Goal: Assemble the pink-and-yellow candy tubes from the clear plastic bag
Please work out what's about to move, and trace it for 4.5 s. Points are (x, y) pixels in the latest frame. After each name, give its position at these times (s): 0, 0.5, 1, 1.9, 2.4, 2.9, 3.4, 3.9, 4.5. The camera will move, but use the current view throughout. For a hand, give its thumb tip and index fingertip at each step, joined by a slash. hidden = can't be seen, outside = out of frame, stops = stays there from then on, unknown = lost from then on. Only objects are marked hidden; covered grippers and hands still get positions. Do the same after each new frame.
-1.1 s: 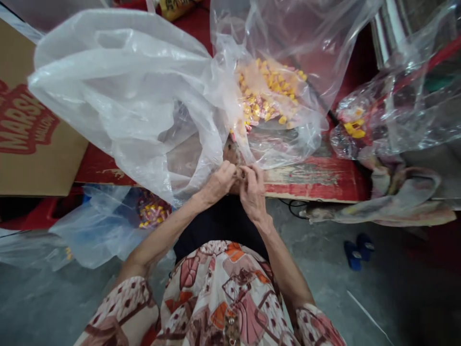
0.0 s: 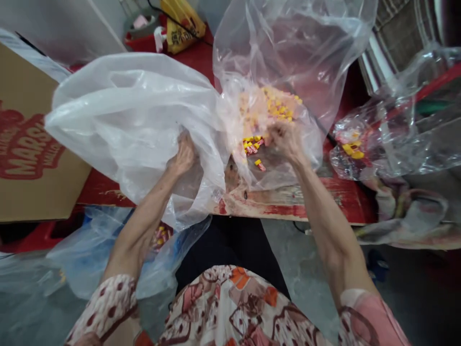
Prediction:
pink-and-yellow candy tube: hidden hidden hidden hidden hidden hidden (263, 171) (233, 176) (249, 179)
right hand: (269, 133)/(264, 138) (261, 159)/(258, 158) (264, 160)/(260, 165) (280, 183)/(273, 172) (268, 132)/(264, 127) (267, 150)/(265, 152) (255, 167)/(259, 171) (230, 174)/(234, 180) (250, 177)/(249, 183)

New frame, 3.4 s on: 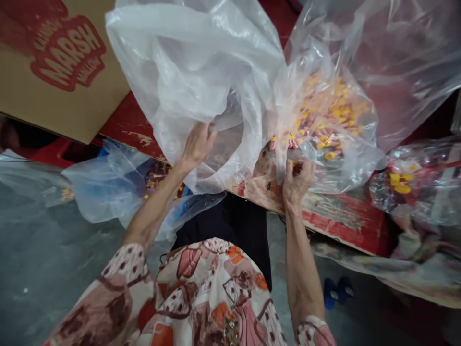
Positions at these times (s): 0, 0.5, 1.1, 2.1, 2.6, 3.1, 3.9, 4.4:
pink-and-yellow candy tube: (296, 168) (266, 162) (281, 170) (268, 174) hidden hidden hidden hidden
right hand: (291, 161)/(291, 167) (266, 158)/(264, 166) (286, 168)/(278, 174) (275, 172)/(270, 178) (304, 179)/(293, 174) (312, 136)/(314, 132) (332, 133)/(324, 128) (302, 150)/(303, 149)

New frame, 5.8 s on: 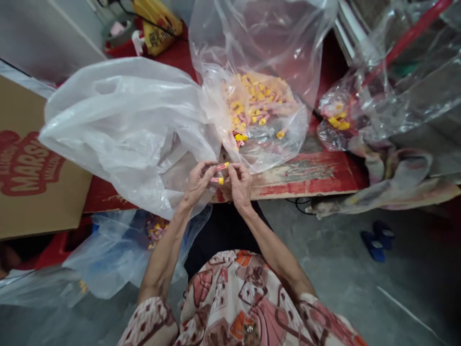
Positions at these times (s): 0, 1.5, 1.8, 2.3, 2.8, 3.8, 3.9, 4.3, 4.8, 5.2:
pink-and-yellow candy tube: hidden (227, 174) (225, 176) (227, 174) (226, 175) (233, 171) (236, 167) (227, 172) hidden hidden
left hand: (219, 165)/(219, 165) (165, 207)/(169, 203) (174, 131)/(177, 128) (183, 149)/(189, 147) (191, 142)/(191, 134) (211, 181)/(216, 176) (211, 181)/(214, 177) (222, 169)/(218, 170) (230, 175)/(232, 177) (228, 174)/(230, 176)
right hand: (230, 162)/(226, 169) (224, 173)/(229, 175) (223, 173)/(227, 178) (225, 172)/(230, 174) (225, 173)/(228, 176) (233, 168)/(233, 173) (236, 166)/(235, 172) (231, 168)/(227, 173) (245, 143)/(244, 138) (254, 142)/(252, 137)

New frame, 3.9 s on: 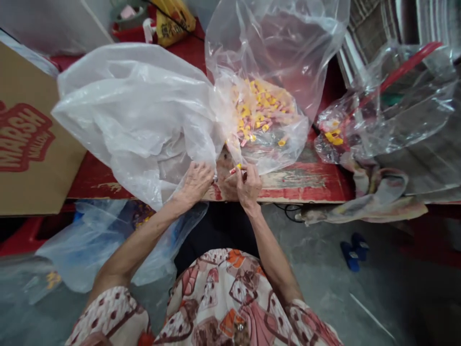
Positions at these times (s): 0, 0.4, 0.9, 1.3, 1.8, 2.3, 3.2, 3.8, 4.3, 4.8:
white translucent plastic bag: (140, 115) (140, 115) (140, 115) (140, 115) (140, 115) (140, 115) (140, 115) (140, 115) (140, 115) (164, 148)
pink-and-yellow candy tube: (236, 168) (227, 172) hidden hidden hidden hidden hidden hidden hidden hidden
pink-and-yellow candy tube: hidden hidden hidden (256, 145) (261, 157) (231, 171) hidden hidden hidden hidden
left hand: (209, 179)/(213, 176) (223, 168)/(219, 169) (228, 176)/(230, 178) (227, 174)/(229, 176) (210, 172)/(215, 167) (185, 157)/(182, 153) (228, 176)/(228, 175) (235, 182)/(236, 180) (117, 194)/(103, 189) (202, 180)/(204, 160)
right hand: (236, 167)/(234, 173) (232, 168)/(227, 173) (246, 146)/(246, 142) (254, 147)/(253, 142) (256, 158)/(259, 155) (226, 172)/(231, 174) (256, 170)/(250, 173) (256, 172)/(252, 174) (251, 172)/(252, 177) (243, 163)/(252, 156)

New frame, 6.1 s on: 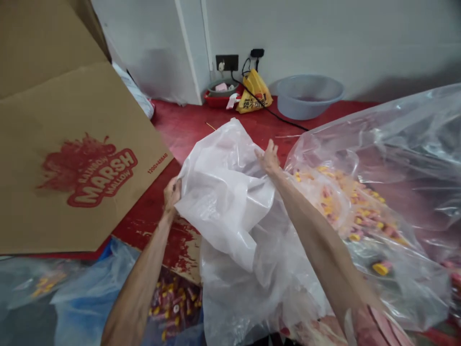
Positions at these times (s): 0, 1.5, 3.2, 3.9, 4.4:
white translucent plastic bag: (234, 216) (244, 221) (238, 203) (229, 212) (226, 225)
clear bag of pink-and-yellow pieces: (367, 202) (367, 202) (366, 185) (380, 214) (373, 207)
left hand: (178, 177)/(182, 175) (239, 263)/(257, 254) (246, 227)/(242, 220) (251, 227)/(252, 216) (250, 229)/(252, 218)
right hand: (255, 151)/(259, 149) (267, 229)/(262, 215) (297, 202)/(288, 195) (287, 255)/(277, 240) (357, 280)/(340, 266)

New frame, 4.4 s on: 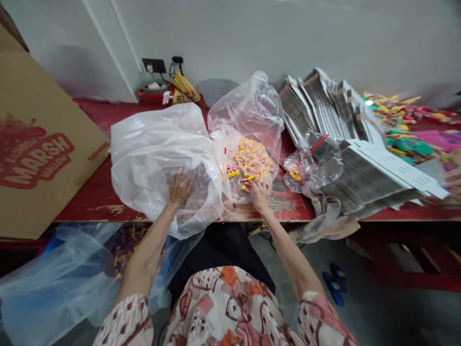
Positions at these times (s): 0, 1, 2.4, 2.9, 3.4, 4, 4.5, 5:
white translucent plastic bag: (166, 165) (179, 159) stops
clear bag of pink-and-yellow pieces: (247, 144) (251, 154) stops
pink-and-yellow candy tube: hidden hidden hidden hidden (236, 222) hidden hidden (232, 212)
left hand: (192, 178)/(193, 173) (247, 208)/(246, 210) (225, 198)/(218, 193) unknown
right hand: (253, 187)/(247, 185) (251, 199)/(246, 195) unknown

